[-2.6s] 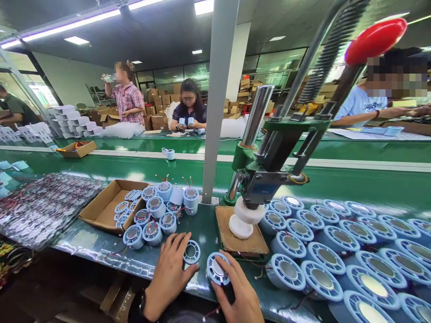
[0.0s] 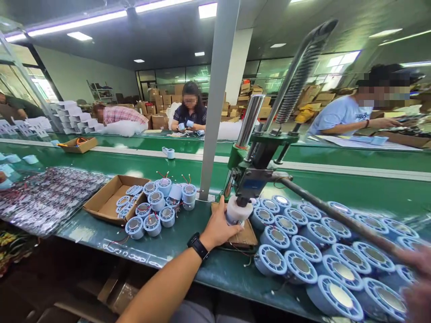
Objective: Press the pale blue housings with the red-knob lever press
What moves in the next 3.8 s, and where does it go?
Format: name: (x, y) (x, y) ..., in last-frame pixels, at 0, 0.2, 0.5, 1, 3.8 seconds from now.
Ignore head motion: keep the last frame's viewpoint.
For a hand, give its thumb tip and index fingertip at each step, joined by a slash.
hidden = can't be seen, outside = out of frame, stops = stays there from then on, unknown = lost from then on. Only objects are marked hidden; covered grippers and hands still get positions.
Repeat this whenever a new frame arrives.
red-knob press lever: hidden (334, 127) (317, 118) stops
pale blue housing with wires: (189, 193) (189, 193) (191, 196) (198, 237) (204, 255)
left hand: (243, 231)/(228, 196) (221, 210)/(219, 191) (197, 194)/(197, 185) (198, 249)/(199, 210) (127, 189)/(124, 190)

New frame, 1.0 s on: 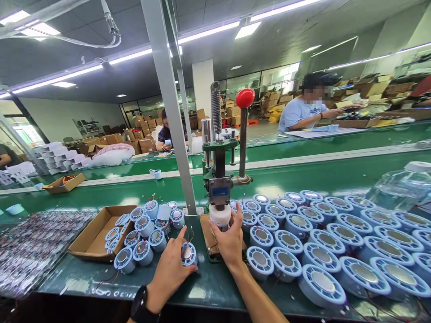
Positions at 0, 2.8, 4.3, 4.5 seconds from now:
pale blue housing with wires: (188, 256) (198, 274) (209, 277) (208, 276)
pale blue slotted ring: hidden (109, 232) (207, 269) (207, 270)
left hand: (189, 268)/(185, 227) (113, 220)/(110, 222) (203, 288)/(208, 246) (203, 288)/(206, 249)
right hand: (212, 219)/(236, 203) (199, 282)/(189, 269) (213, 277)/(214, 251) (210, 275)/(217, 248)

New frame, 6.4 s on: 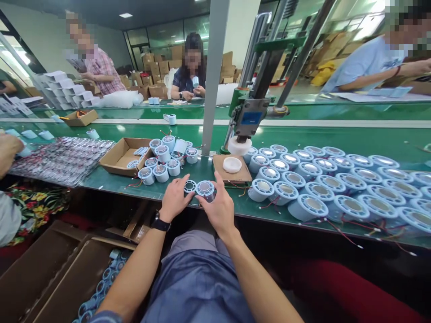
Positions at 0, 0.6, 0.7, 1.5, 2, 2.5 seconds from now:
pale blue housing with wires: (206, 191) (206, 190) (206, 190) (200, 172) stops
left hand: (191, 191)/(190, 175) (191, 192)/(190, 176) (190, 191)/(190, 176) (192, 188)/(189, 174) (192, 188)/(189, 173) (185, 174)/(188, 161)
right hand: (198, 195)/(214, 173) (200, 192)/(214, 173) (200, 191)/(214, 173) (196, 176)/(203, 159) (196, 177)/(207, 159) (199, 177)/(197, 167)

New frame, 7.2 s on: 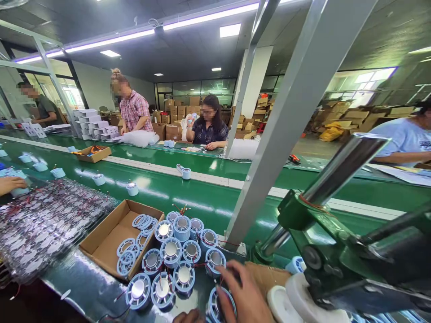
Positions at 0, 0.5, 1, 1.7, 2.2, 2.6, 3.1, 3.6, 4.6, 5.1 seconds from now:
pale blue housing with wires: (220, 307) outside outside outside outside (259, 299) (292, 313) (283, 301) (283, 291) outside
pale blue slotted ring: hidden hidden outside outside outside (258, 292) hidden hidden (282, 287) outside

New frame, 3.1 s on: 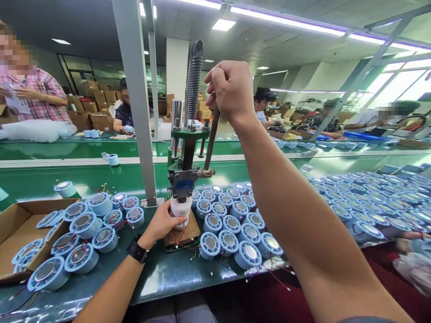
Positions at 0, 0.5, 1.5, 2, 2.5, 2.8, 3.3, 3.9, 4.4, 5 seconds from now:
red-knob press lever: (214, 127) (252, 197) (214, 123) stops
pale blue housing with wires: (179, 220) (179, 218) (177, 212) (173, 240) (154, 252) (150, 253) (154, 224) stops
pale blue slotted ring: hidden hidden (177, 210) (172, 237) (154, 248) (150, 250) (154, 221) stops
pale blue slotted ring: hidden hidden hidden hidden hidden hidden (23, 253) outside (51, 252) (109, 297)
pale blue housing with wires: (86, 224) (86, 224) (86, 224) (86, 224) (86, 224) (86, 224) (86, 224) (86, 224) (79, 234) (132, 242)
left hand: (187, 219)/(185, 205) (185, 223)/(179, 199) (182, 223)/(176, 206) unknown
right hand: (213, 75)/(206, 89) (265, 213)/(242, 208) (174, 220)/(191, 197) (169, 244)/(176, 221) (157, 257)/(146, 250) (147, 254)/(140, 253) (135, 252)/(129, 247) (99, 278)/(84, 257) (84, 243)/(80, 219) (131, 250)/(133, 228)

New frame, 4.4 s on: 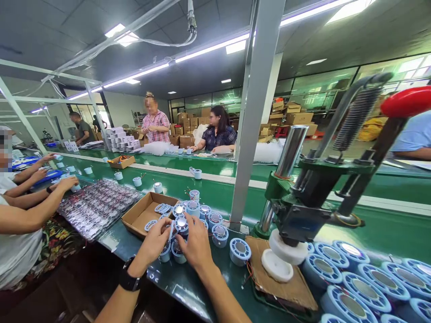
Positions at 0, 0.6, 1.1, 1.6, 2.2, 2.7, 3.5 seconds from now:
pale blue slotted ring: (170, 231) (201, 296) (217, 292) (220, 310) (216, 307) (248, 304) (245, 306)
pale blue housing with wires: (182, 225) (231, 259) (252, 318) (243, 308) (245, 311) stops
left hand: (176, 226)/(176, 227) (198, 279)/(204, 277) (210, 306)/(222, 274) (221, 290)/(224, 267) (214, 290)/(221, 274) outside/(244, 274) outside/(242, 275)
right hand: (183, 234)/(184, 214) (228, 267)/(232, 245) outside/(254, 300) outside/(250, 293) outside/(250, 294) outside/(255, 295) outside/(254, 288)

